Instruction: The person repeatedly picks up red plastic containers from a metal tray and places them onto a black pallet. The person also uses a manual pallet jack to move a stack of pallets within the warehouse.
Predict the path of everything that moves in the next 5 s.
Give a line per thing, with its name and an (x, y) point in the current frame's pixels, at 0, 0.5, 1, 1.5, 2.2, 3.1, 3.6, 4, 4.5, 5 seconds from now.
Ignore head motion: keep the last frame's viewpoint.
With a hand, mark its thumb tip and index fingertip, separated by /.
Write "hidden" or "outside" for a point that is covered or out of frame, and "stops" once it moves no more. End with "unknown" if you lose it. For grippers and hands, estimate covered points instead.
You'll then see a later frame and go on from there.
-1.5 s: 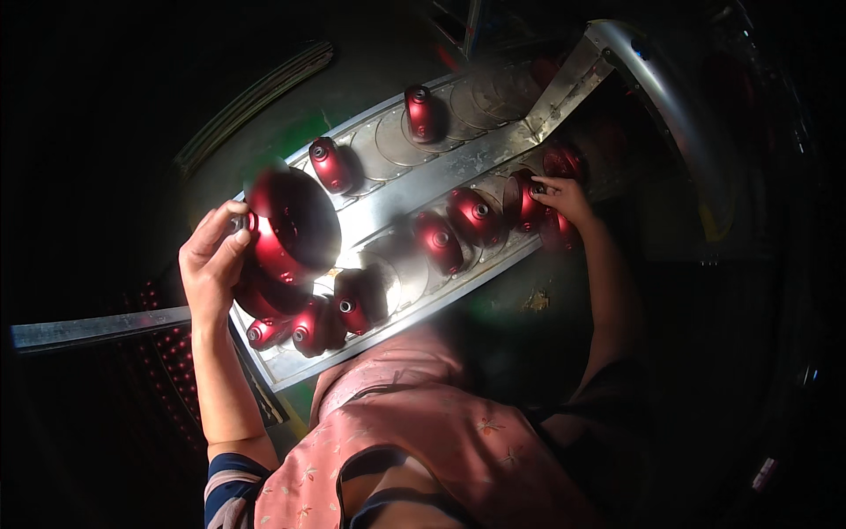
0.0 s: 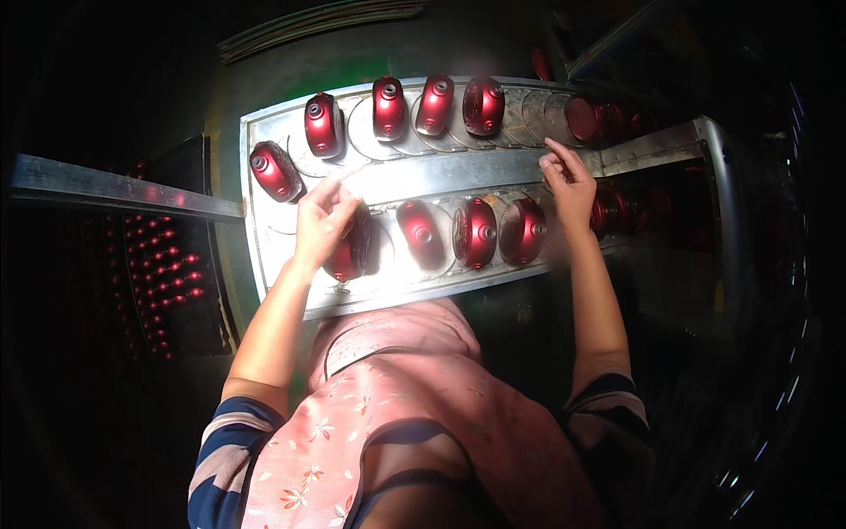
red round bottle: (348, 245) (477, 208) (477, 208) hidden hidden hidden hidden hidden hidden hidden
red round bottle: hidden hidden (198, 295) (198, 295) (198, 295) (202, 296) (182, 316) (158, 353) (199, 374) (292, 248)
red round bottle: hidden hidden (178, 301) (178, 301) (178, 301) hidden hidden (146, 384) (172, 395) (241, 304)
red round bottle: hidden hidden (198, 276) (198, 276) (198, 276) (199, 278) (189, 290) (175, 360) (311, 461) (492, 443)
red round bottle: hidden hidden (196, 261) (196, 261) (196, 261) (199, 257) (213, 314) (240, 385) (316, 505) (470, 499)
left hand: (355, 200)/(353, 170) (444, 217)/(446, 200) (302, 381)/(306, 376) (212, 390)/(212, 385) (177, 291)/(175, 290) (208, 299)/(203, 295) (185, 327)/(183, 324) (153, 364)/(151, 357) (186, 378)/(189, 371) (272, 264)/(281, 248)
right hand: (540, 164)/(544, 142) (481, 252)/(519, 227) (345, 343)/(329, 320) (202, 359)/(195, 340) (196, 265)/(189, 264) (202, 281)/(201, 281) (189, 300)/(187, 296) (173, 379)/(174, 366) (310, 475)/(317, 467) (499, 470)/(513, 458)

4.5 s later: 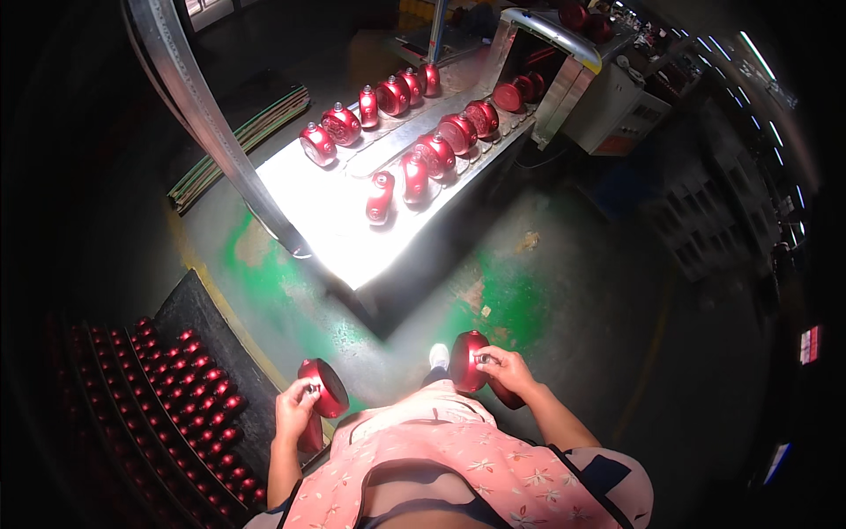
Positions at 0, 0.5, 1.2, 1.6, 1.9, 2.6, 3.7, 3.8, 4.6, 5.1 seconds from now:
red round bottle: (324, 387) (363, 195) (407, 178) (414, 167) (414, 167) (414, 167) hidden hidden hidden hidden
red round bottle: (309, 431) (352, 238) (384, 178) (396, 173) (405, 172) (405, 172) hidden hidden hidden hidden
red round bottle: (468, 361) (539, 226) (453, 68) (400, 101) (391, 109) (391, 109) hidden hidden hidden hidden
red round bottle: (506, 387) (566, 256) (477, 74) (430, 100) (420, 98) (422, 85) hidden hidden hidden hidden
left hand: (316, 395)/(315, 386) (365, 193)/(364, 185) (403, 179)/(400, 169) (413, 187)/(410, 179) (415, 180)/(415, 179) (454, 155)/(449, 140) (410, 333)/(404, 332) (397, 348)/(391, 346) (339, 467)/(336, 472) (277, 454)/(267, 459)
right hand: (479, 367)/(476, 355) (557, 232)/(555, 220) (468, 63)/(464, 59) (402, 98)/(397, 95) (400, 93)/(395, 86) (476, 96)/(476, 86) (392, 328)/(377, 327) (383, 339)/(368, 339) (286, 392)/(270, 391) (253, 424)/(239, 429)

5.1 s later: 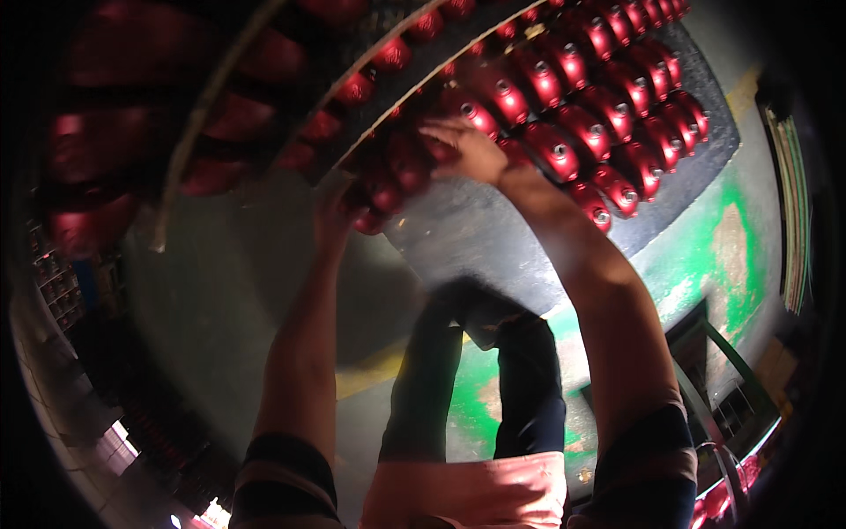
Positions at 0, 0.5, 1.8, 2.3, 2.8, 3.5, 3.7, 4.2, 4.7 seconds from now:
red round bottle: (381, 189) (385, 188) outside outside hidden (746, 460) (738, 465) stops
red round bottle: (364, 213) (368, 216) outside outside hidden (726, 492) (721, 499) (701, 527) (701, 527)
red round bottle: (410, 165) (410, 166) outside outside hidden (743, 441) (750, 432) (750, 432) hidden
red round bottle: (440, 147) hidden outside outside hidden (728, 480) (739, 473) hidden hidden
left hand: (364, 207)/(349, 183) (377, 197)/(372, 180) outside outside unknown
right hand: (438, 172)/(422, 128) (412, 176)/(398, 166) outside outside unknown

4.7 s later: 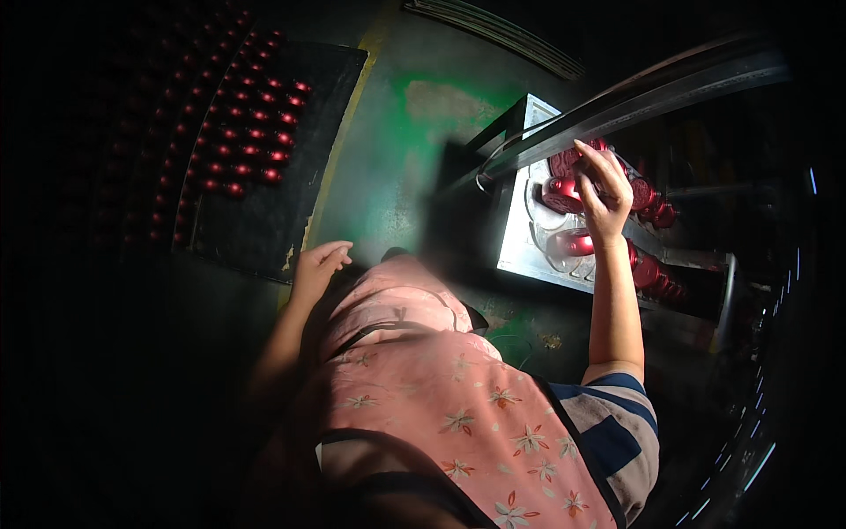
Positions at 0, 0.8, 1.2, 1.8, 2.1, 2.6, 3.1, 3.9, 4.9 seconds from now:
red round bottle: hidden (279, 163) (279, 163) (281, 162) (282, 160) (325, 118) (472, 21) (632, 105) (647, 164)
red round bottle: hidden (273, 182) (273, 182) (268, 178) (269, 180) (333, 132) hidden hidden hidden
red round bottle: hidden hidden (276, 141) (278, 141) (283, 136) (315, 61) (407, 6) (612, 98) (643, 137)
red round bottle: hidden hidden hidden hidden hidden (305, 46) outside (600, 77) (642, 117)
left hand: (342, 251)/(349, 245) (286, 208)/(276, 216) (284, 177)/(265, 178) (280, 161)/(273, 156) (285, 158)/(280, 157) (336, 109)/(325, 112) (488, 6)/(481, 19) (641, 97)/(641, 106) (658, 158)/(657, 167)
right hand: (580, 174)/(577, 144) (306, 62)/(286, 63) (293, 122)/(276, 128) (286, 139)/(277, 145) (296, 129)/(289, 135) (328, 52)/(320, 55) outside/(396, 3) (604, 90)/(611, 97) (643, 135)/(645, 145)

